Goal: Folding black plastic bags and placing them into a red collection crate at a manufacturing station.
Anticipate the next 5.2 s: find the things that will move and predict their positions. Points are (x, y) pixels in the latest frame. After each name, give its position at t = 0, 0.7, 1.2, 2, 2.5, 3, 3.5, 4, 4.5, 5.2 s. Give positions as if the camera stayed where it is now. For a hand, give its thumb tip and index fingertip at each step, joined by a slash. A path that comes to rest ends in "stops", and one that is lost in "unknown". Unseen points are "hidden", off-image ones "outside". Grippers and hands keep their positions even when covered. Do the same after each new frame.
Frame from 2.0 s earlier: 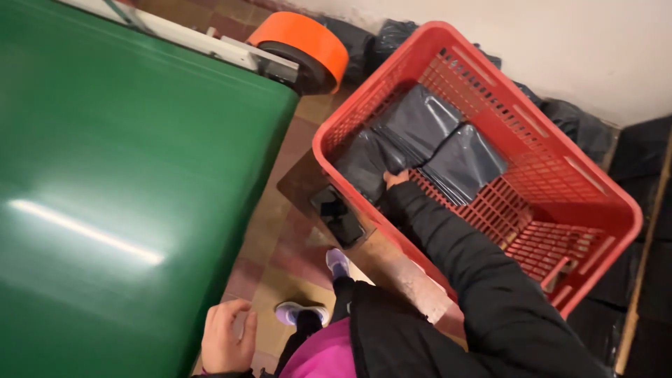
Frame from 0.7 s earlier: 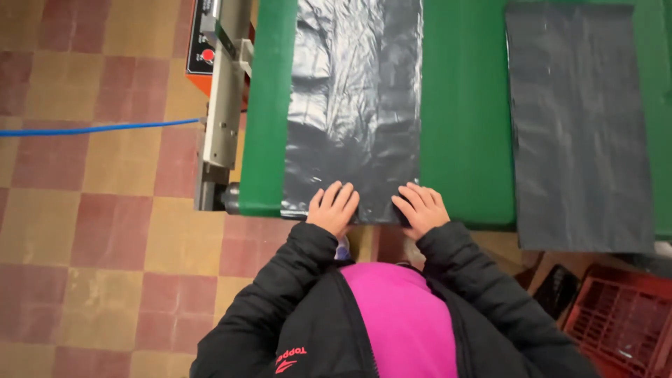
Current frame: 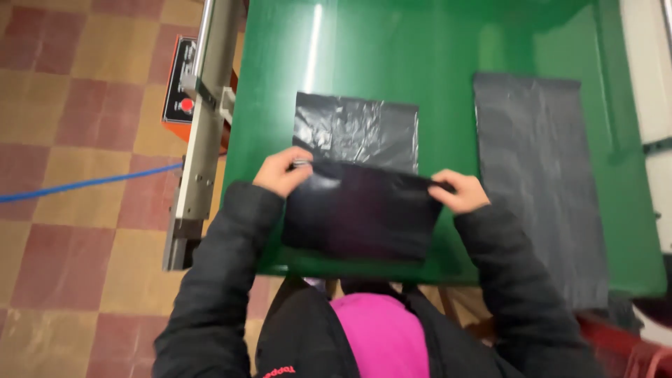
black plastic bag: (359, 184) (364, 166) (350, 185) (360, 209) (363, 207) (355, 186) stops
black plastic bag: (539, 184) (539, 184) (539, 184) (539, 184) (539, 184) (520, 196) (527, 181) (487, 162) (484, 153) (513, 158)
left hand: (312, 178)/(314, 167) (332, 134)/(320, 118) (256, 160)/(298, 162) (323, 243)/(327, 239) (342, 188)/(329, 186) (473, 278)/(500, 271) (552, 194)/(550, 190) (463, 96)/(454, 92) (504, 111)/(487, 94) (494, 178)/(494, 152)
right hand: (430, 196)/(430, 186) (393, 128)/(397, 122) (392, 213)/(387, 207) (334, 261)/(322, 241) (381, 232)/(376, 224) (469, 294)/(476, 279) (625, 242)/(645, 222) (566, 110)/(571, 107) (535, 109)/(537, 100) (569, 184)/(570, 179)

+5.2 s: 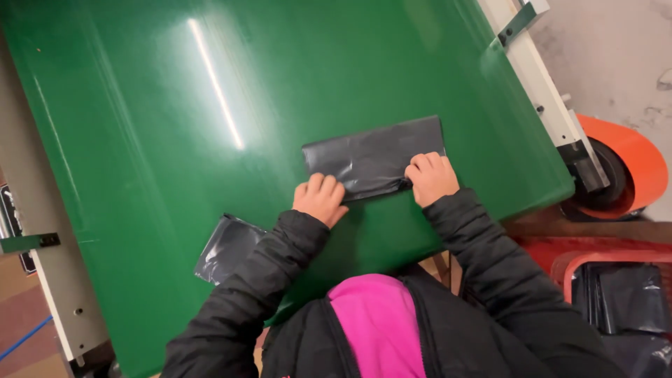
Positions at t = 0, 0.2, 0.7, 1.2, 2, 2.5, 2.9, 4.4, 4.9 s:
black plastic bag: (228, 250) (228, 250) (228, 250) (228, 250) (273, 261) (364, 285) (575, 283) hidden hidden
black plastic bag: (373, 158) (383, 169) (402, 189) (365, 233) (249, 280) (399, 319) (639, 316) hidden hidden
black plastic bag: hidden hidden hidden hidden hidden hidden hidden (174, 226) (188, 248)
left hand: (344, 202)/(331, 180) (348, 203)/(346, 202) (384, 179)/(372, 181) (349, 227)/(337, 220) (249, 249)/(225, 240) (362, 286)/(364, 275) (440, 313)/(447, 302) (295, 326)/(281, 307) (217, 354)/(197, 336)
right hand: (412, 182)/(408, 180) (381, 219)/(366, 199) (421, 212)/(414, 198) (399, 220)/(401, 202) (278, 270)/(286, 255) (399, 295)/(402, 276) (603, 305)/(614, 305) unknown

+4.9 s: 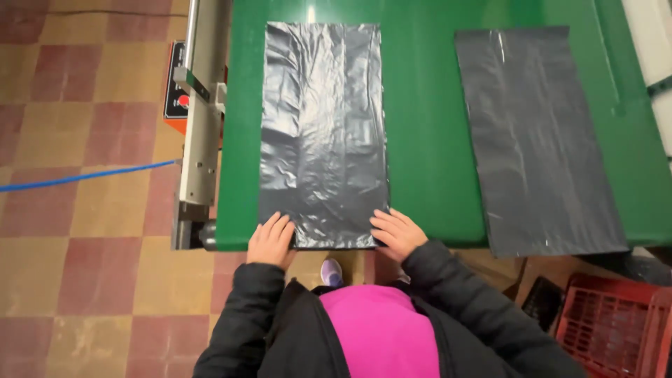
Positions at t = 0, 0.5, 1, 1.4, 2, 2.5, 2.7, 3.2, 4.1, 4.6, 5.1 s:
black plastic bag: (323, 134) (338, 183) (337, 180) (334, 168) (342, 182) (346, 184) (347, 185) (357, 186) (360, 175) stops
black plastic bag: (538, 142) (538, 142) (538, 142) (538, 142) (538, 142) (538, 142) (538, 142) (538, 142) (538, 142) (611, 119) (532, 119)
left hand: (295, 247)/(290, 220) (286, 168)/(285, 166) (286, 123)/(278, 123) (323, 145)/(316, 141) (294, 200)/(278, 181) (315, 224)/(318, 215) (313, 223)/(317, 217) (322, 166)/(329, 184) (464, 240)/(486, 211) (550, 160)/(548, 159) (469, 76)/(459, 70)
right hand: (379, 246)/(370, 222) (412, 172)/(412, 169) (380, 118)/(383, 112) (368, 125)/(373, 119) (399, 203)/(394, 201) (354, 226)/(342, 209) (332, 227)/(323, 202) (366, 219)/(365, 203) (484, 269)/(487, 255) (643, 198)/(666, 179) (572, 79)/(583, 65)

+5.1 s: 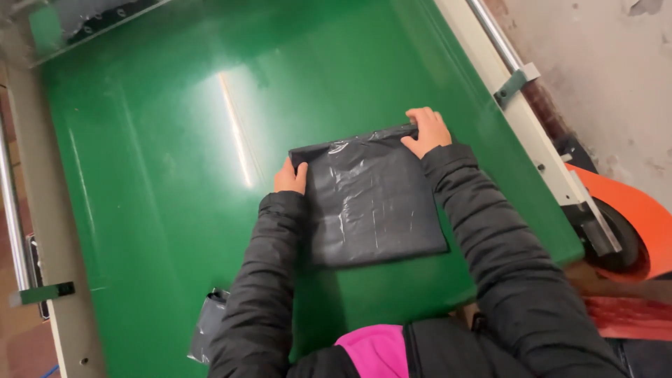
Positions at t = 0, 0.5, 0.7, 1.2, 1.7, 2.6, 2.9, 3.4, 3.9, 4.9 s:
black plastic bag: (209, 325) (209, 325) (209, 325) (209, 325) (209, 325) (209, 325) (266, 314) (265, 309) (492, 353) (571, 319)
black plastic bag: (372, 197) (366, 196) (372, 218) (373, 233) (409, 231) (318, 311) (275, 301) (269, 303) (488, 336) (570, 313)
left hand: (305, 162)/(297, 155) (305, 189)/(323, 186) (279, 206)/(318, 203) (333, 270)/(331, 262) (379, 207)/(378, 232) (284, 344)/(267, 333) (236, 308)/(220, 308) (266, 301)/(250, 291) outside (404, 362)/(403, 353)
right hand: (403, 134)/(408, 116) (393, 158)/(388, 148) (412, 229)/(407, 226) (383, 274)/(376, 265) (407, 273)/(402, 260) (339, 321)/(336, 292) (284, 319)/(286, 298) (278, 328)/(292, 292) outside (543, 337)/(553, 342)

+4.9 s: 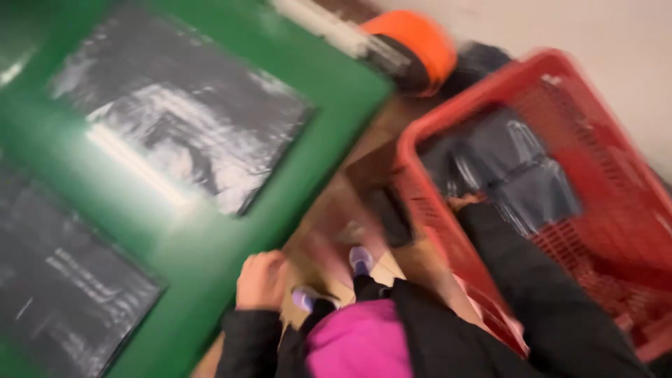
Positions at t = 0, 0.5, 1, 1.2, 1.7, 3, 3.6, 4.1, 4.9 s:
black plastic bag: (63, 289) (21, 368) (39, 369) outside (103, 299) (89, 352) (167, 299) (141, 307) (133, 281)
black plastic bag: (184, 105) (184, 105) (184, 105) (184, 105) (184, 105) (184, 105) (184, 105) (184, 105) (211, 102)
left hand: (283, 264)/(277, 257) (210, 363)/(168, 349) outside outside (53, 299)/(50, 303) outside (138, 300)/(161, 301) (149, 291)/(124, 290) (206, 153)/(212, 147)
right hand: (438, 195)/(453, 196) (263, 309)/(239, 287) (225, 329)/(219, 327) (201, 301)/(196, 297) (107, 222)/(104, 216) (171, 312)/(153, 315) (200, 290)/(198, 288) (293, 278)/(289, 280) (333, 86)/(326, 69)

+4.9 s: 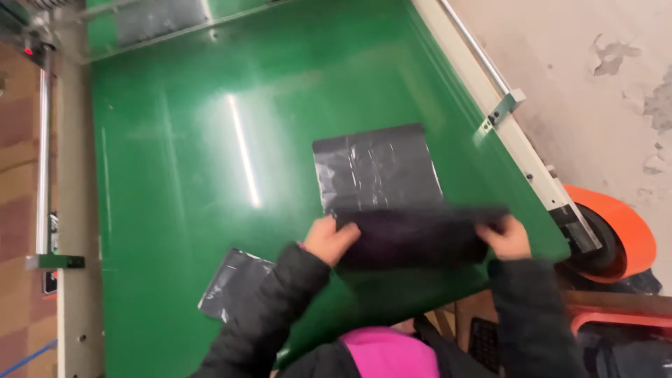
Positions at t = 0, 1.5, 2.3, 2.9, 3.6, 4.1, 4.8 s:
black plastic bag: (235, 285) (235, 285) (235, 285) (235, 285) (253, 289) (255, 304) (576, 331)
black plastic bag: (394, 200) (361, 192) (389, 224) (411, 221) (264, 276) (261, 291) (576, 327)
left hand: (360, 235)/(366, 229) (287, 184)/(319, 186) (371, 226)/(368, 237) (382, 205)/(370, 200) (231, 274)/(213, 271) (260, 285)/(248, 273) (434, 356)/(442, 346)
right hand: (481, 224)/(483, 205) (398, 189)/(391, 182) (389, 270)/(383, 264) (422, 240)/(420, 234) (271, 285)/(275, 264) (280, 296)/(295, 256) (598, 363)/(610, 357)

